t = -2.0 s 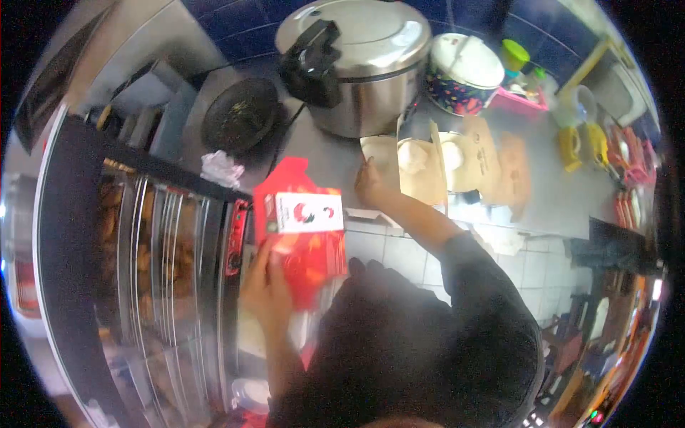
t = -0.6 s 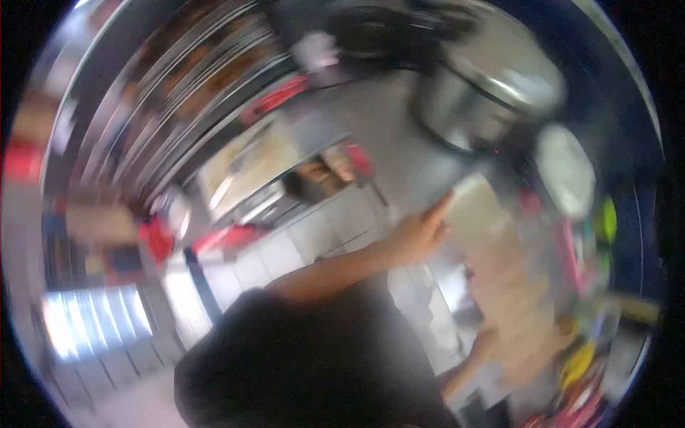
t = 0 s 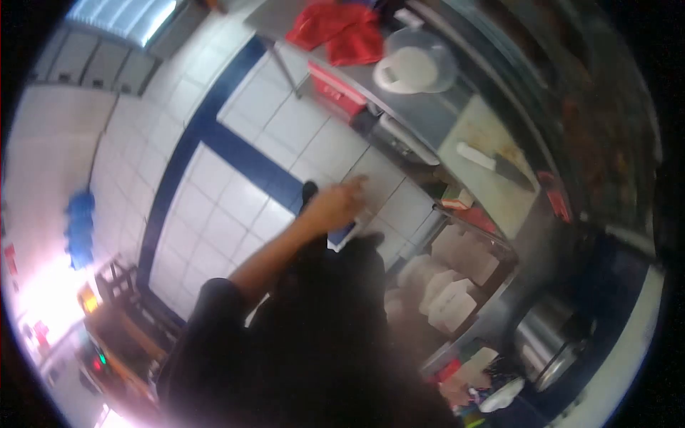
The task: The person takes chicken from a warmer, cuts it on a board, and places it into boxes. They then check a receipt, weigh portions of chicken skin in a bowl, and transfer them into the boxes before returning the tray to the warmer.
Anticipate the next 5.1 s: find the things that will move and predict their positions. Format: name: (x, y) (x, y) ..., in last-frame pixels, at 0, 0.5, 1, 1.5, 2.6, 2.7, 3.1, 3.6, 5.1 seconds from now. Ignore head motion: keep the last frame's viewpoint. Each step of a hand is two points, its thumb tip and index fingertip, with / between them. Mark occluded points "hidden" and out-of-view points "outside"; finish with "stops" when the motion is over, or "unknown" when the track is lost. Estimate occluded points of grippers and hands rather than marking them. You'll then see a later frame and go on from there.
white-handled kitchen knife: (497, 166) (497, 166) (497, 166) (497, 166) (497, 166) (497, 166) (501, 170) (514, 174) (523, 185)
wrapped white rice portion: hidden (415, 112) (409, 111) (398, 291) (499, 358) hidden hidden hidden hidden
grey cooler lid: (407, 140) (415, 69) (404, 83) hidden hidden hidden hidden hidden hidden
left hand: (360, 202)/(362, 188) (264, 234)/(260, 230) (297, 201)/(294, 195) (409, 123)/(408, 107) (410, 223)/(414, 208) (431, 227)/(430, 210) (484, 167)/(487, 155) (517, 181)/(522, 171) (521, 207)/(524, 199)
right hand: (403, 268)/(408, 263) (411, 115)/(418, 110) (407, 109)/(414, 105) (406, 287)/(406, 283) (506, 345)/(504, 347) (520, 316)/(518, 317) (521, 193)/(517, 197) (563, 236)/(557, 234) (621, 237)/(622, 239)

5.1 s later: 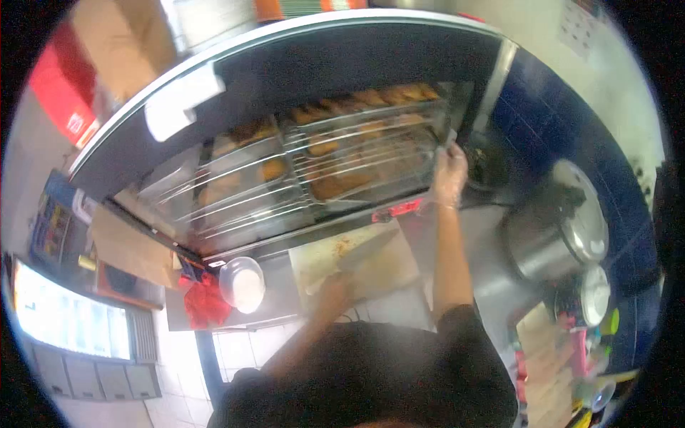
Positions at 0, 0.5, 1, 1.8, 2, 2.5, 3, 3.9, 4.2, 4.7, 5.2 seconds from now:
white-handled kitchen knife: (362, 255) (353, 259) (357, 260) (344, 264) (339, 266) (325, 272) stops
smaller fried chicken fillet: hidden hidden hidden (333, 108) (360, 183) (364, 256) stops
larger fried chicken fillet: hidden hidden hidden hidden hidden hidden hidden (323, 107) (329, 119) (363, 201) (374, 226)
sliding glass warmer door: (369, 150) (297, 175) (245, 186) stops
left hand: (358, 284)/(356, 275) (337, 281)/(331, 270) (340, 286)/(332, 277) (323, 295)/(315, 288) (320, 299)/(313, 290) (310, 303)/(302, 296) (308, 308)/(302, 301) (308, 305)/(301, 299) (305, 308)/(302, 299) (311, 305)/(303, 295) (310, 303)/(301, 297)
right hand: (443, 150)/(451, 143) (378, 165)/(382, 157) (334, 103)/(343, 98) (343, 124)/(346, 112) (367, 199)/(368, 188) (396, 252)/(398, 245) (313, 112)/(325, 103) (328, 117)/(340, 103) (354, 131)/(345, 114) (385, 221)/(378, 209) (386, 247)/(381, 234)

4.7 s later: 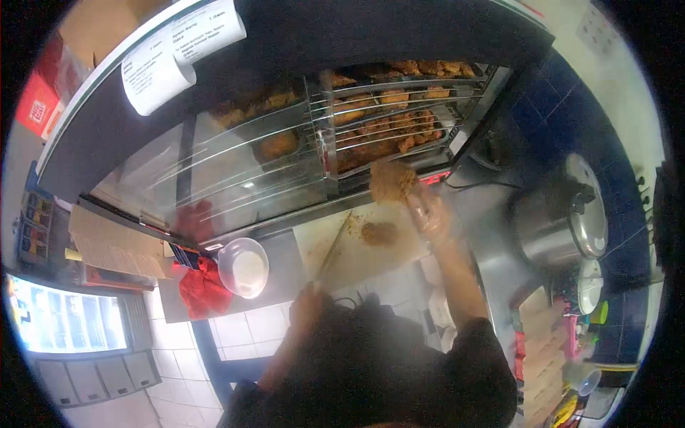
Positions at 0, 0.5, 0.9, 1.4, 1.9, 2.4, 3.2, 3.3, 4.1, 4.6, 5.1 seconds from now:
white-handled kitchen knife: (333, 248) (333, 248) (333, 249) (332, 251) (327, 256) (394, 236) (397, 239) (396, 238) (410, 223) (400, 240) (409, 229)
smaller fried chicken fillet: (378, 233) (378, 233) (378, 233) (361, 235) stops
larger fried chicken fillet: (392, 181) (393, 205) (393, 219) (386, 219) (385, 222) (400, 242) (397, 239) (398, 238) stops
left hand: (325, 291)/(315, 280) (322, 287)/(311, 280) (321, 289)/(316, 282) (322, 289)/(313, 278) (320, 297)/(315, 278) (369, 277)/(379, 251) (372, 275)/(384, 249) (369, 275)/(382, 250) (389, 254)/(400, 230) (373, 274)/(385, 249) (387, 257)/(400, 231)
right hand: (412, 203)/(409, 191) (403, 227)/(400, 213) (399, 233)/(403, 223) (373, 244)/(382, 236) (384, 234)/(404, 203) (401, 256)/(413, 234) (397, 250)/(409, 234) stops

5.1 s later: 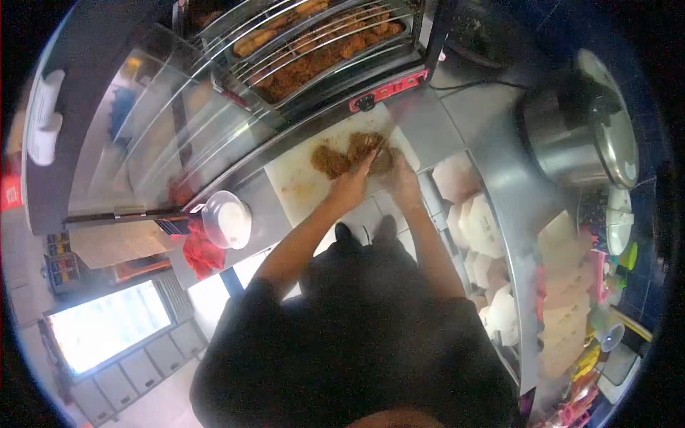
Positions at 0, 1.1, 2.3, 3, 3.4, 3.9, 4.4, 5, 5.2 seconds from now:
white-handled kitchen knife: (381, 144) (376, 161) (366, 176) (337, 177) (363, 185) (359, 176) (366, 192) (291, 196) (312, 170)
smaller fried chicken fillet: (331, 162) (331, 162) (331, 162) (331, 162) (331, 162) (331, 162) (331, 162) (328, 168) (340, 172)
larger fried chicken fillet: (369, 152) (371, 151) (365, 139) (390, 145) (572, 294) (560, 340) hidden hidden hidden
left hand: (361, 180)/(369, 148) (353, 203)/(360, 172) (372, 214)/(354, 188) (335, 235)/(325, 202) (348, 230)/(348, 201) (356, 217)/(350, 192) (353, 237)/(350, 213) (286, 241)/(278, 217) (300, 219)/(297, 193)
right hand: (380, 170)/(391, 146) (385, 169)/(393, 145) (354, 146)/(361, 125) (418, 142)/(404, 130) (582, 315)/(586, 297) (567, 341)/(564, 341) (576, 323)/(577, 322) (329, 180)/(337, 148) (338, 182)/(347, 154)

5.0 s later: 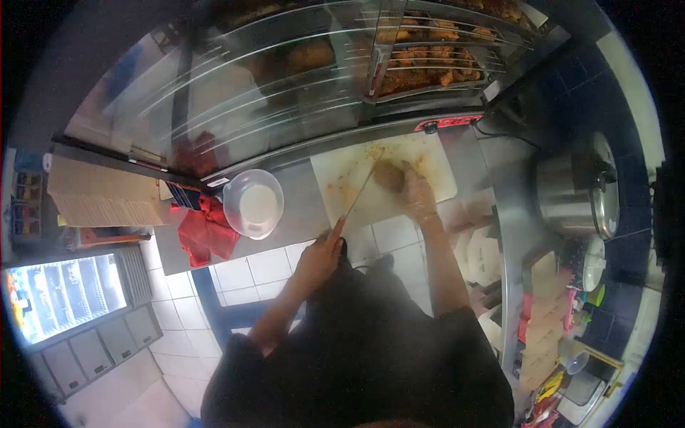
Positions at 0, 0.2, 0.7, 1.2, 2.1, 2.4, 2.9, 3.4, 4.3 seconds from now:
white-handled kitchen knife: (359, 195) (384, 176) (385, 176) (389, 180) hidden hidden (407, 171) (403, 178) (405, 189)
left hand: (339, 241)/(339, 213) (359, 221)/(364, 194) (363, 211)/(369, 186) (366, 215)/(374, 189) (420, 213)/(436, 193) (423, 210)/(437, 191) (392, 205)/(399, 178) (382, 216)/(388, 189) (386, 225)/(396, 195)
right hand: (393, 189)/(406, 161) (398, 192)/(412, 168) (402, 187)/(415, 172) (402, 193)/(416, 172) (438, 171)/(451, 158) (439, 176)/(453, 165) (414, 195)/(422, 181) (409, 193)/(419, 179) (408, 196)/(425, 182)

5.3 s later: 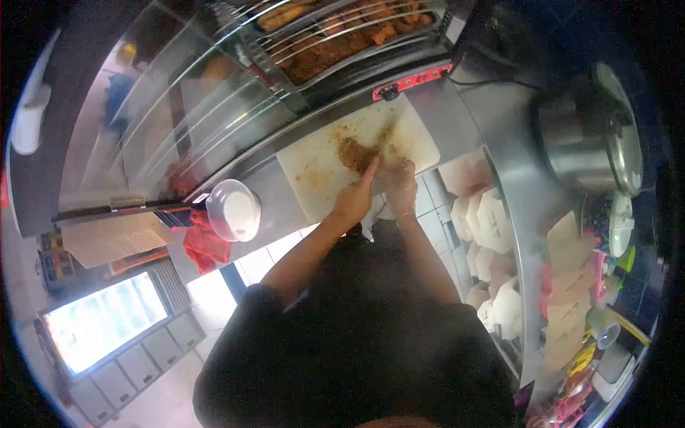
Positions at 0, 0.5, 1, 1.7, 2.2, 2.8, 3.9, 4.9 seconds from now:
white-handled kitchen knife: (380, 144) (301, 196) (303, 185) (338, 154) stops
smaller fried chicken fillet: (359, 155) (347, 147) (356, 153) (576, 379) hidden hidden hidden hidden
metal tray of fried chicken skin: (353, 45) (353, 45) (353, 45) (353, 45) (353, 45) (353, 45) (355, 41) (379, 49)
left hand: (368, 188)/(366, 157) (299, 252)/(288, 226) (303, 235)/(302, 211) (428, 227)/(430, 206) (480, 275)/(490, 253) (408, 286)/(403, 260) (325, 213)/(320, 194) (361, 132)/(364, 133)
right hand: (385, 170)/(400, 158) (331, 150)/(349, 135) (348, 152)/(351, 147) (583, 381)/(584, 375) (562, 350)/(562, 350) (581, 294)/(583, 281) (407, 41)/(414, 23) (331, 46)/(330, 40)

